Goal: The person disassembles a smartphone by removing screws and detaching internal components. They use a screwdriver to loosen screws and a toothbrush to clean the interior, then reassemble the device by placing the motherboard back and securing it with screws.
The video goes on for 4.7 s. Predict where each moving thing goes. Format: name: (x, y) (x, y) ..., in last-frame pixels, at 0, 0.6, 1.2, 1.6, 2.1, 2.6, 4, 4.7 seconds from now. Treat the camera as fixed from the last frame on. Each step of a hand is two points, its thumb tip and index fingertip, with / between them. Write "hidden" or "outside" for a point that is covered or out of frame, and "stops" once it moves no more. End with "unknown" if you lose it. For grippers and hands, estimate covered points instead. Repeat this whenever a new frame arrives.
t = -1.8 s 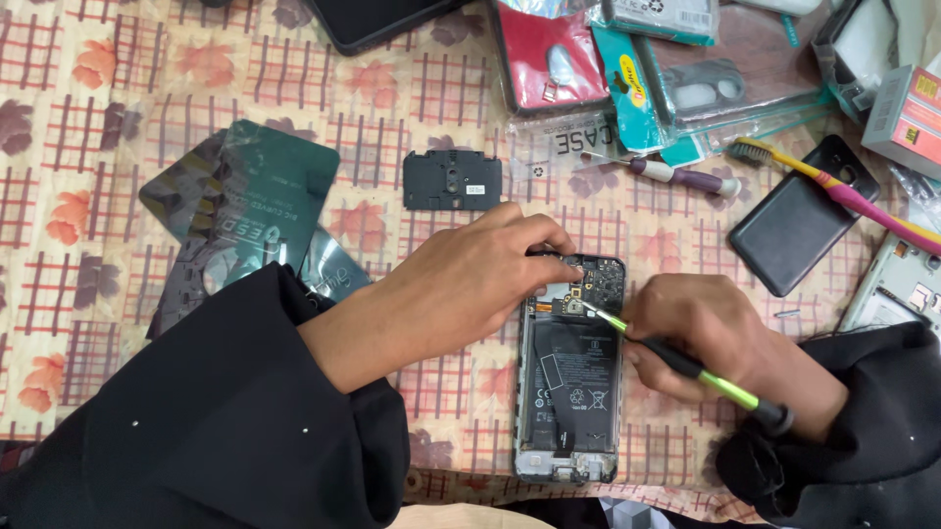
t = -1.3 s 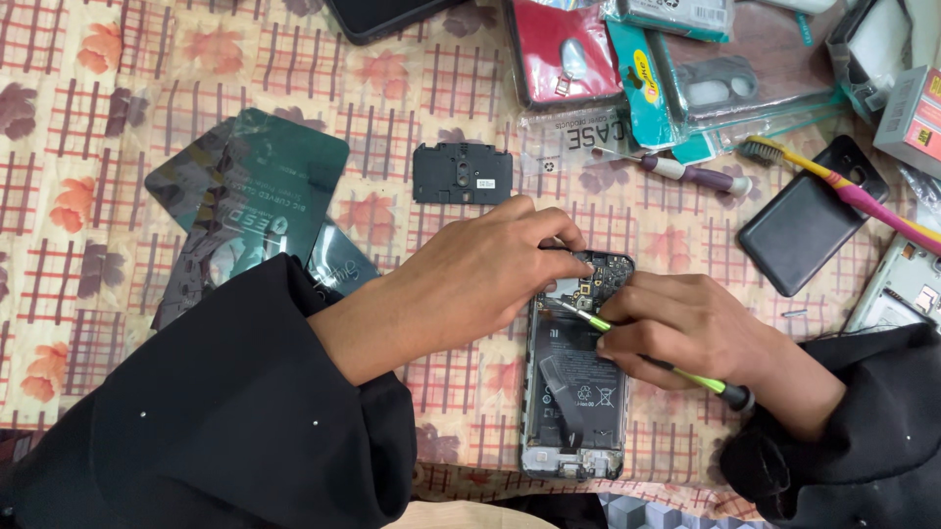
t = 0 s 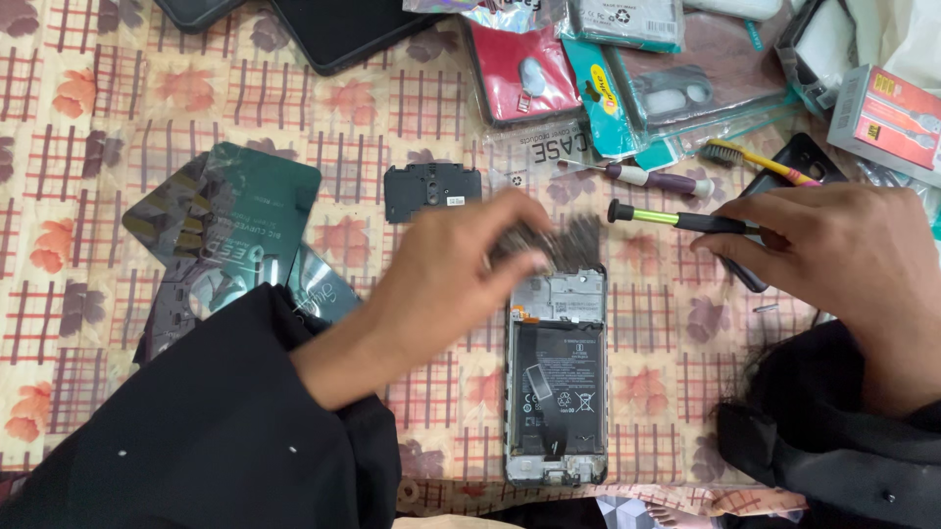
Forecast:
green and black screwdriver: (691, 222) (676, 201) stops
phone motherboard: (553, 247) (398, 137) (385, 145) stops
yellow and pink toothbrush: (787, 173) (789, 176) (632, 287) (625, 252) (624, 269) (669, 293) (671, 250) (616, 254)
opened smartphone with black battery: (557, 375) (557, 375) (557, 375) (548, 346) (547, 349) (546, 351) (551, 345) (553, 341)
left hand: (540, 258)/(541, 231) (391, 138)/(378, 107) (567, 433)/(534, 403) (578, 488)/(533, 423) (584, 470)/(526, 423) (577, 465)/(524, 427) (555, 490)/(557, 408) (555, 484)/(552, 415)
right hand: (703, 239)/(739, 215) (787, 185)/(791, 153) (667, 305)/(639, 278) (654, 292)/(631, 267) (666, 301)/(632, 274) (710, 296)/(690, 301) (685, 281)/(668, 260) (649, 289)/(625, 272)

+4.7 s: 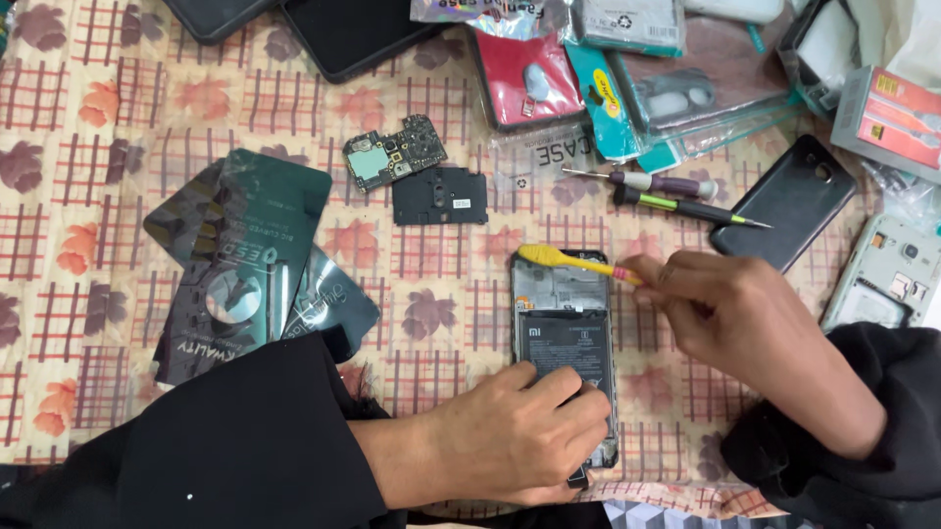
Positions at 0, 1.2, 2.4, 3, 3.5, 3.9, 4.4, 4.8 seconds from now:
phone motherboard: (394, 153) (394, 153) (394, 153) (394, 153) (394, 153) (394, 153) (403, 158) (429, 160)
yellow and pink toothbrush: (629, 275) (670, 430) (688, 439) (673, 429) (625, 443) (714, 425) (843, 158) (797, 181)
opened smartphone with black battery: (563, 359) (556, 371) (561, 364) (562, 371) (562, 369) (561, 373) (570, 387) (570, 387)
left hand: (565, 501)/(562, 433) (576, 405)/(558, 346) (574, 397)/(557, 341) (571, 398)/(557, 344) (570, 396)/(555, 343) (569, 403)/(561, 346) (404, 216)/(373, 121) (421, 205)/(397, 133)
right hand: (659, 304)/(634, 287) (678, 438)/(638, 429) (726, 431)/(684, 425) (708, 433)/(665, 425) (674, 440)/(640, 432) (721, 434)/(682, 419) (838, 172)/(851, 153) (803, 182)/(813, 153)

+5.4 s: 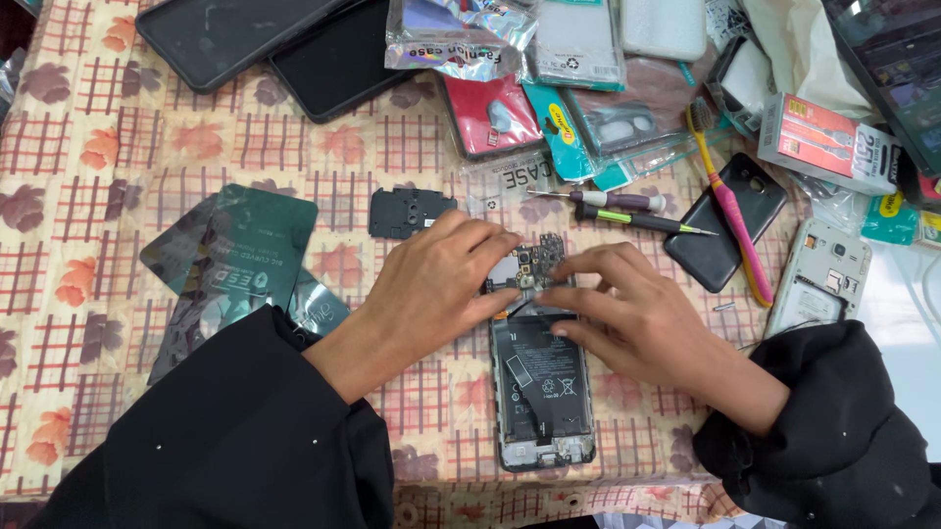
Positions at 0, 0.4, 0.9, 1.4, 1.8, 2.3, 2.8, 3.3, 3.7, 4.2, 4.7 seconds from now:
phone motherboard: (526, 267) (532, 273) (535, 284) (537, 285) (538, 283) (536, 284) (532, 287) stops
left hand: (513, 297)/(512, 238) (519, 311)/(520, 255) (514, 316)/(519, 276) (516, 315)/(516, 280) (522, 312)/(518, 267) (514, 307)/(512, 273) (508, 316)/(508, 274) (504, 318)/(506, 280) (508, 314)/(500, 289) (507, 311)/(497, 303) (416, 244)/(410, 173)
right hand: (558, 330)/(544, 298) (560, 321)/(549, 308) (566, 313)/(562, 304) (576, 319)/(564, 304) (578, 319)/(565, 302) (585, 323)/(564, 306) (596, 332)/(554, 305) (581, 441)/(555, 424) (622, 497)/(591, 479) (641, 474)/(601, 448) (624, 240)/(643, 202)

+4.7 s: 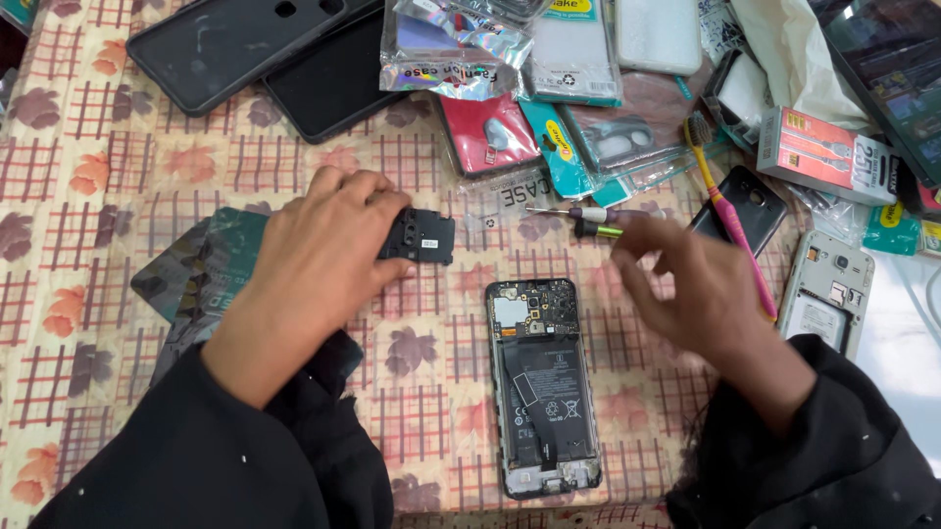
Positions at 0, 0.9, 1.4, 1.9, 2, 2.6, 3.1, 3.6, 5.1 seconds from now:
green and black screwdriver: (617, 232) (649, 224) (661, 207) (623, 271) (606, 274) (596, 290) (605, 292) (591, 285) (585, 306)
black motherboard cover plate: (413, 237) (533, 306) (533, 305) (535, 311) (535, 311) (532, 313) (532, 311) (538, 311) (522, 308)
left hand: (412, 265)/(406, 196) (532, 346)/(520, 280) (531, 338)/(523, 279) (531, 335)/(526, 293) (529, 333)/(526, 292) (531, 333)/(527, 289) (527, 334)/(528, 288) (524, 302)/(523, 267) (503, 343)/(503, 282)
right hand: (618, 258)/(634, 220) (651, 238)/(662, 213) (643, 255)/(749, 146) (586, 295)/(674, 244) (572, 298)/(650, 250) (572, 314)/(630, 273) (569, 315)/(640, 280) (566, 326)/(617, 283) (556, 321)/(611, 290)

